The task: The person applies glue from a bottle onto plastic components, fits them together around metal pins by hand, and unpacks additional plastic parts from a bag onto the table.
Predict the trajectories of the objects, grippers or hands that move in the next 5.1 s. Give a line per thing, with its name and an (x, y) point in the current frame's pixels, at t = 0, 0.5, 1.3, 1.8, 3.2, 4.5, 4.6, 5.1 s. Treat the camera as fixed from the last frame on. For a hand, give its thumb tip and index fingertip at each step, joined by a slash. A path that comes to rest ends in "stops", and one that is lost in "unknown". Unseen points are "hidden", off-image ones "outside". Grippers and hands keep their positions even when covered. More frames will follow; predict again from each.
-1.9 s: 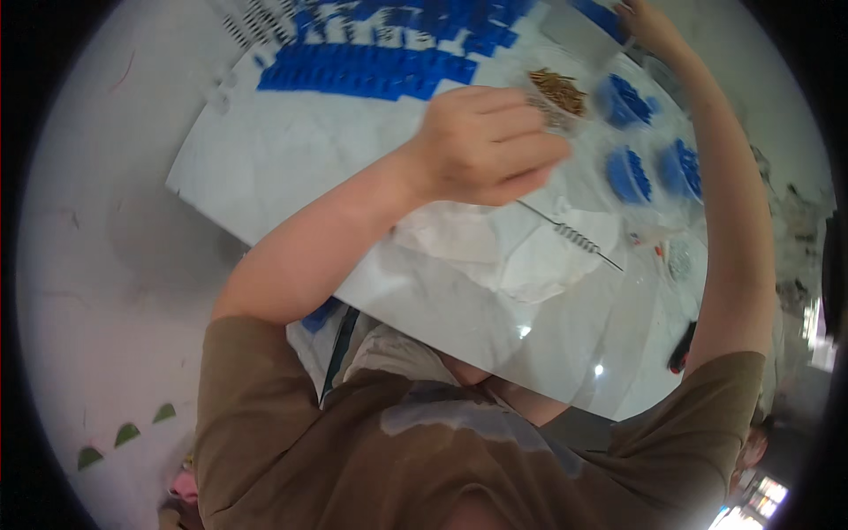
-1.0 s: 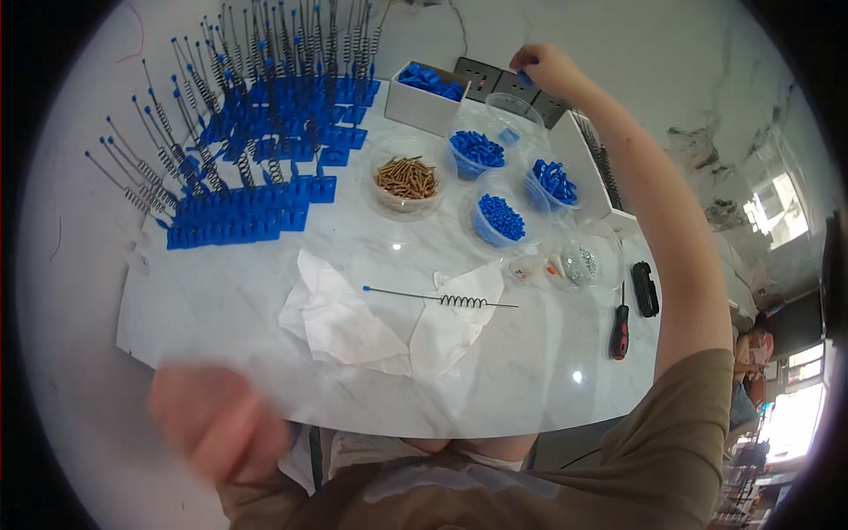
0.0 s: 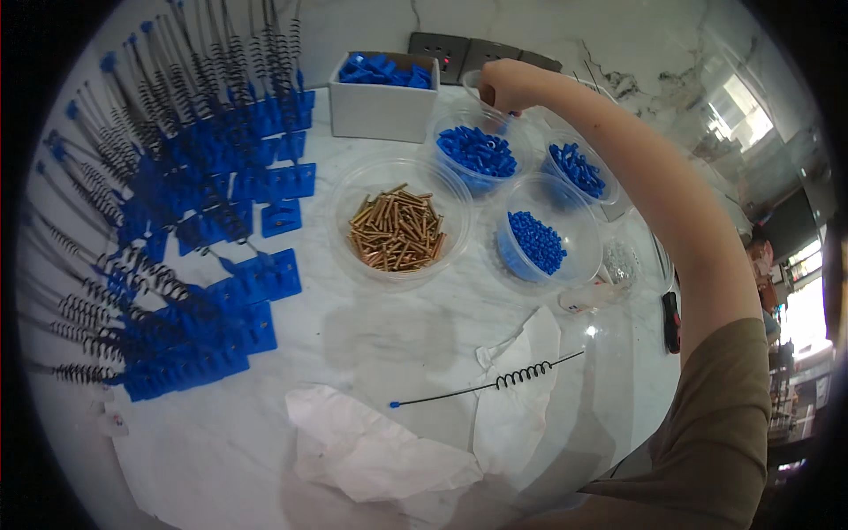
blue plastic plate with round hole: hidden hidden (530, 237) (494, 461) (503, 456) (474, 426) (474, 422) (509, 405)
blue slotted plastic base: hidden hidden (627, 207) hidden hidden (558, 434) stops
blue slotted plastic base: hidden hidden hidden outside (443, 457) (492, 359) (501, 363) (472, 346)
left hand: (359, 465)/(350, 454) (369, 457)/(363, 446) (335, 483)/(326, 471) outside (442, 458)/(432, 450) (441, 338)/(478, 313) (468, 350)/(485, 312) (459, 355)/(460, 295)
right hand: (495, 125)/(494, 109) (486, 132)/(496, 109) (575, 265)/(564, 228) (534, 471)/(522, 478) (545, 462)/(524, 473) (522, 440)/(511, 432) (522, 438)/(514, 429) (551, 416)/(552, 408)

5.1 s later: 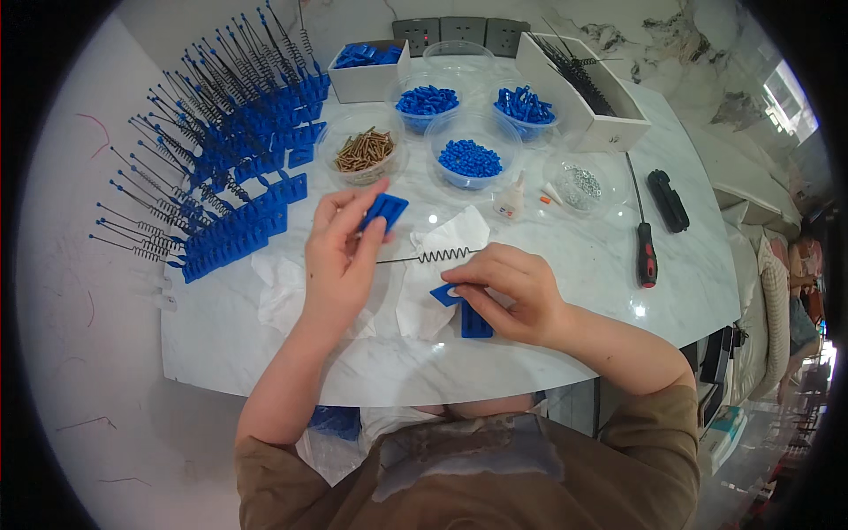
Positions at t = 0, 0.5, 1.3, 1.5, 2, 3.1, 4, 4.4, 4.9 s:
blue plastic plate with round hole: (448, 294) (447, 288) (480, 249) (468, 260) (449, 271) (448, 284) (442, 266) (444, 268) (441, 260)
small white glue bottle: (509, 201) (509, 201) (509, 201) (509, 201) (509, 201) (509, 201) (511, 205) (522, 202) (525, 230)
left hand: (383, 225)/(383, 185) (374, 220)/(368, 198) (474, 331)/(447, 232) (475, 339)/(453, 243) (437, 296)/(433, 251) (435, 314)/(435, 244) (443, 297)/(415, 250) (447, 299)/(418, 252) (445, 297)/(408, 248)
right hand: (465, 295)/(454, 279) (460, 295)/(446, 264) (501, 236)/(491, 221) (494, 241)/(479, 227) (493, 254)/(478, 235) (486, 290)/(477, 279) (510, 218)/(534, 171) (523, 216)/(528, 181) (514, 259)/(518, 206)

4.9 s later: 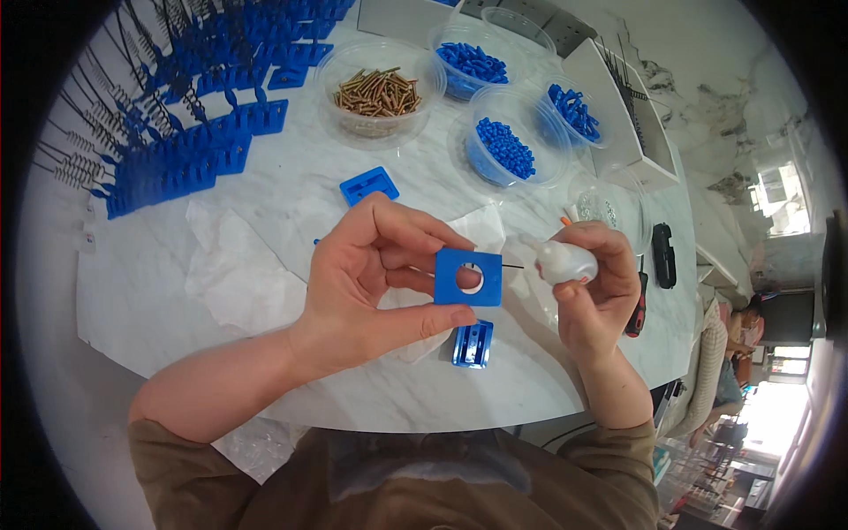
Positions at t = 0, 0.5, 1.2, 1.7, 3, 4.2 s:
blue plastic plate with round hole: (468, 277) (477, 290) (486, 291) (485, 292) (485, 287) (485, 282)
small white glue bottle: (563, 261) (564, 273) (565, 282) (568, 287) (564, 288) (566, 308)
left hand: (458, 322)/(428, 249) (466, 339)/(438, 263) (459, 332)/(438, 269) (461, 332)/(439, 269) (466, 325)/(439, 265) (465, 322)/(434, 261)
right hand: (541, 290)/(565, 232) (549, 299)/(584, 243) (553, 302)/(590, 252) (555, 303)/(593, 257) (553, 303)/(586, 265) (558, 320)/(592, 286)

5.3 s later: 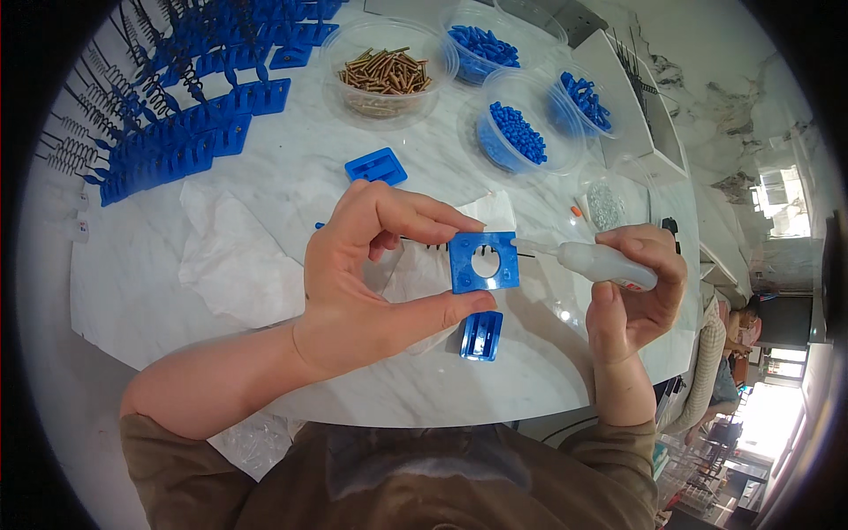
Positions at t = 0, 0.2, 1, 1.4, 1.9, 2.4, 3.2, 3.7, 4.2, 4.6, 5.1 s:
blue plastic plate with round hole: (485, 261) (484, 261) (477, 249) (481, 257) (486, 263) (481, 262) (476, 267) (479, 287) (491, 340) (496, 371) (494, 374)
small white glue bottle: (603, 265) (598, 264) (595, 279) (585, 272) (563, 277) (655, 219) (562, 202) stops
left hand: (474, 302)/(434, 245) (462, 304)/(430, 240) (452, 292)/(422, 229) (454, 297)/(432, 237) (478, 303)/(437, 250) (472, 303)/(431, 247) (451, 301)/(425, 247) (463, 322)/(433, 260) (470, 372)/(451, 302) (470, 407)/(471, 336) (456, 407)/(469, 339)
right hand: (595, 282)/(627, 243) (589, 282)/(619, 242) (587, 296)/(619, 258) (578, 289)/(615, 251) (551, 295)/(589, 257) (652, 240)/(669, 176) (547, 216)/(572, 184) (578, 245)/(608, 211) (547, 294)/(500, 316) (527, 326)/(482, 365) (528, 341)/(473, 371)

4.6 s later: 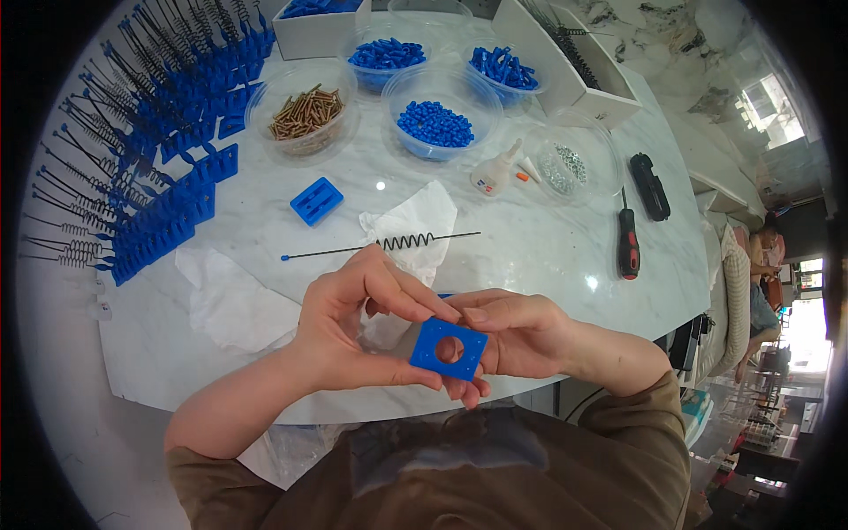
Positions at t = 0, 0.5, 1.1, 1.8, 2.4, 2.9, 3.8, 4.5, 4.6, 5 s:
blue plastic plate with round hole: (449, 348) (452, 352) (500, 315) (507, 264) (511, 245) (520, 249) (521, 247) (525, 236) (527, 246) (484, 298)
blue slotted plastic base: (445, 295) (445, 295) (445, 295) (436, 306) (424, 264) (433, 272) (444, 291) (447, 295) (452, 295) (459, 298)
left hand: (434, 387)/(409, 320) (428, 389)/(416, 323) (440, 369)/(450, 287) (434, 340)/(442, 282) (414, 278)/(422, 220) (418, 283)/(425, 224) (428, 318)/(433, 250) (434, 326)/(435, 263) (437, 326)/(436, 265) (444, 331)/(445, 272)
right hand: (472, 300)/(440, 346) (475, 314)/(433, 353) (531, 290)/(446, 317) (543, 246)/(456, 261) (550, 235)/(469, 241) (561, 240)/(478, 241) (560, 259)/(480, 224) (566, 251)/(486, 211) (553, 269)/(487, 216) (499, 334)/(475, 266)

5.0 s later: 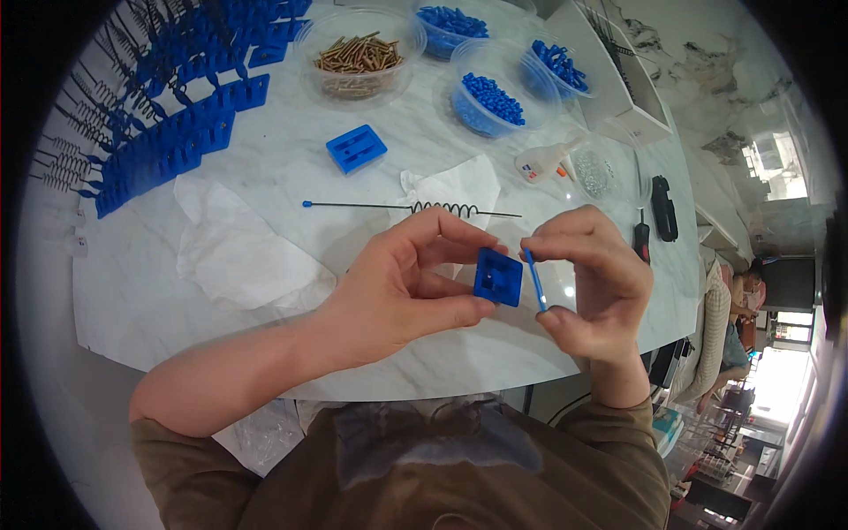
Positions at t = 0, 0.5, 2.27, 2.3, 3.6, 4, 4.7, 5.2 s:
blue plastic plate with round hole: (535, 280) (622, 251) (596, 211) (596, 211) (646, 202) (637, 199) stops
blue slotted plastic base: (498, 277) (496, 270) (485, 263) (487, 264) (490, 271) (466, 287) (463, 269) (468, 258)
left hand: (479, 309)/(487, 248) (482, 294)/(486, 244) (460, 251)/(477, 229) (461, 253)/(478, 230) (464, 260)/(487, 244) (465, 300)/(467, 269) (452, 282)/(465, 251) (440, 255)/(469, 233)
right hand: (541, 319)/(535, 244) (651, 295)/(582, 219) (593, 249)/(610, 185) (592, 250)/(608, 185) (640, 225)/(662, 177) (628, 229)/(652, 186) stops

